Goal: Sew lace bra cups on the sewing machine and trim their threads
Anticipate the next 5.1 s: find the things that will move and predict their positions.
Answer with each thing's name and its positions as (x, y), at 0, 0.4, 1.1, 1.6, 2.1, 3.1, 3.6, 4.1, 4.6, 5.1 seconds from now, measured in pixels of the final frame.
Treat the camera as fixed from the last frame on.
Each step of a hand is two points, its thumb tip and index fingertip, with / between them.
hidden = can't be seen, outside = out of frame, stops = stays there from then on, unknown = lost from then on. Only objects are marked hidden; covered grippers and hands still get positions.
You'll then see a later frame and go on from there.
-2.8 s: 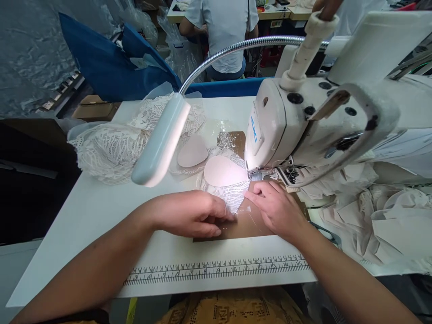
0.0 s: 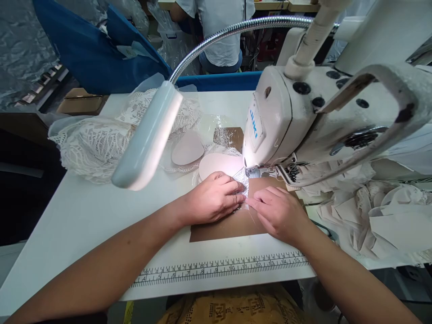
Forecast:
lace bra cup with pale pink pad: (224, 175) (224, 172) (220, 163) (218, 158) (225, 187) (213, 183) (212, 181) (214, 178) (213, 171) (214, 167)
left hand: (240, 205)/(245, 201) (241, 195)/(248, 186) (238, 189)/(246, 183) (238, 182)/(244, 174) (235, 227)/(229, 203) (247, 203)/(248, 189) (243, 202)/(248, 189) (243, 199)/(247, 184) (230, 187)/(243, 176) (226, 178)/(237, 172)
right hand: (261, 208)/(251, 209) (261, 207)/(253, 211) (266, 195)/(248, 186) (249, 207)/(245, 205) (262, 196)/(261, 204) (253, 205)/(257, 213) (253, 206)/(253, 211) (254, 201)/(253, 206) (259, 196)/(247, 187) (260, 194)/(245, 181)

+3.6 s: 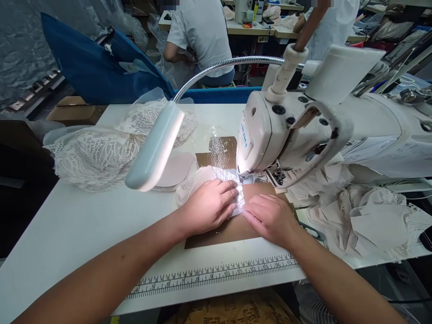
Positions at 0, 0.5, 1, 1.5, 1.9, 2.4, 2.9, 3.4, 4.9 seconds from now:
lace bra cup with pale pink pad: (208, 187) (210, 184) (209, 178) (210, 174) (207, 171) (211, 226) (211, 222) (215, 242) (231, 253)
small dark thread snips: hidden hidden hidden hidden hidden (286, 218) (294, 228) (246, 202) (252, 210)
left hand: (238, 206)/(242, 195) (238, 204)/(242, 190) (225, 193)/(238, 182) (221, 184)/(232, 178) (231, 189)/(230, 172) (227, 270)/(243, 254) (210, 205)/(214, 179) (217, 223)/(222, 212) (185, 221)/(188, 219)
right hand: (248, 210)/(247, 215) (248, 206)/(247, 211) (253, 201)/(241, 192) (254, 199)/(240, 187) (267, 215)/(255, 205) (303, 229)/(287, 218) (294, 233)/(286, 228) (243, 208)/(231, 201) (242, 216)/(246, 219)

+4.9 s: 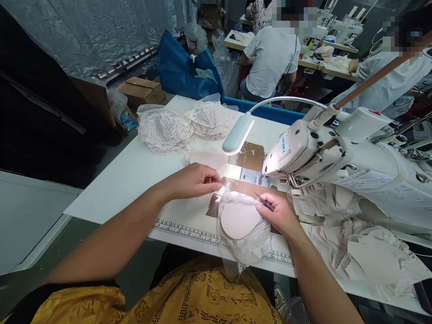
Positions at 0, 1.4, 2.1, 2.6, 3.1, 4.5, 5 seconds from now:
lace bra cup with pale pink pad: (243, 225) (241, 210) (241, 207) (240, 207) (239, 206) (239, 198) (237, 198)
left hand: (221, 189)/(219, 190) (251, 184)/(253, 183) (254, 178)/(258, 183) (254, 197)/(259, 187) (253, 190)/(257, 187) (257, 195)/(262, 190) (254, 196)/(261, 190)
right hand: (257, 205)/(258, 209) (261, 198)/(256, 192) (264, 201)/(257, 193) (263, 200)/(257, 191) (265, 200)/(257, 191) (268, 200)/(260, 191) (265, 203)/(257, 193)

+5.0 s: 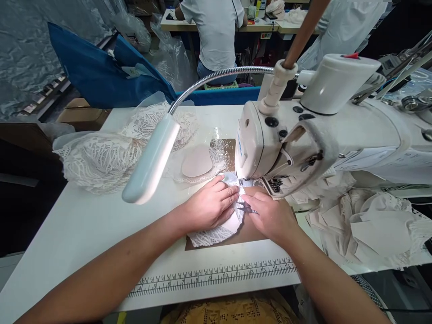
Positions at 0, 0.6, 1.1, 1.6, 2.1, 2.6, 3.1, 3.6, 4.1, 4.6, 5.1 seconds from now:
lace bra cup with pale pink pad: (219, 216) (219, 215) (218, 213) (220, 209) (221, 200) (221, 190) (217, 185) (214, 237) (239, 255) (239, 262) (242, 257)
lace bra cup with pale pink pad: (196, 164) (196, 164) (196, 164) (196, 164) (196, 164) (196, 164) (196, 164) (196, 164) (204, 192) (212, 225) (210, 234)
small dark thread snips: (247, 209) (244, 205) (245, 209) (244, 204) (253, 202) (246, 206) (247, 206) (244, 229) (255, 247) (235, 206) (234, 202)
left hand: (236, 209)/(243, 196) (236, 203)/(239, 195) (233, 206)/(242, 199) (232, 202)/(241, 194) (229, 205)/(241, 197) (227, 197)/(241, 190) (227, 192)/(235, 181) (209, 198)/(218, 194) unknown
right hand: (252, 208)/(242, 197) (253, 205)/(242, 194) (252, 208)/(239, 196) (253, 204)/(239, 187) (257, 201)/(246, 192) (251, 206)/(242, 191) (253, 205)/(241, 194) (242, 226)/(226, 219) (255, 249)/(248, 257) (219, 215)/(230, 220) (232, 207)/(225, 202)

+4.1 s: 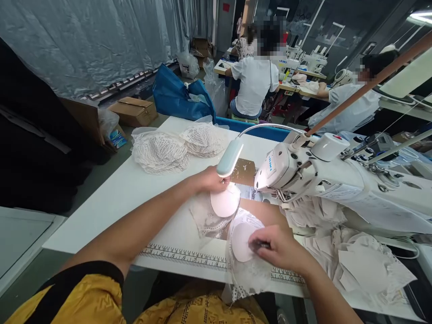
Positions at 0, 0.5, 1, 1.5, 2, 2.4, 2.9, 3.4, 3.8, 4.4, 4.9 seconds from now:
lace bra cup with pale pink pad: (246, 248) (249, 247) (252, 245) (252, 245) (253, 245) (250, 251) (255, 257) (250, 252) (251, 254) (249, 256) (249, 257)
lace bra cup with pale pink pad: (221, 194) (222, 224) (220, 231) (218, 236) (214, 229) (216, 225) (218, 221) (223, 226) stops
small dark thread snips: (261, 244) (253, 207) (252, 204) (251, 211) (252, 203) (248, 218) (255, 207) (250, 207) (253, 208) stops
right hand: (260, 246)/(253, 250) (241, 209)/(246, 217) (251, 206)/(244, 203) (245, 211)/(243, 211) (243, 209)/(242, 197) (239, 221)/(240, 224) (243, 210)/(246, 212) (241, 209)/(241, 213) (242, 211)/(244, 215) (244, 210)/(243, 210) (245, 210)/(243, 208)

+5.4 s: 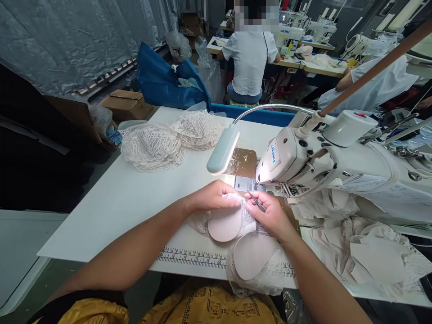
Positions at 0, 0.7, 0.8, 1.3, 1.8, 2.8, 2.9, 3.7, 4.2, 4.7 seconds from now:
lace bra cup with pale pink pad: (223, 222) (223, 225) (223, 226) (221, 231) (209, 246) hidden hidden hidden hidden hidden
small dark thread snips: (257, 202) (252, 204) (254, 204) (254, 204) (283, 237) (212, 208) (230, 216) (418, 293) outside hidden
pale pink fabric piece: (378, 259) (378, 259) (378, 259) (378, 259) (378, 259) (378, 259) (378, 259) (404, 256) outside outside
left hand: (241, 205)/(241, 207) (244, 205)/(239, 211) (245, 205)/(238, 211) (245, 212)/(231, 214) (204, 233)/(203, 232) (178, 173)/(180, 150) (203, 197)/(213, 178) (390, 240)/(401, 249) outside (389, 278)/(371, 255)
right hand: (247, 204)/(244, 198) (246, 206)/(244, 204) (247, 205)/(245, 206) (246, 205)/(245, 207) (268, 236)/(266, 238) (220, 208)/(212, 204) (239, 235)/(231, 230) (395, 277)/(417, 263) outside (314, 262)/(304, 243)

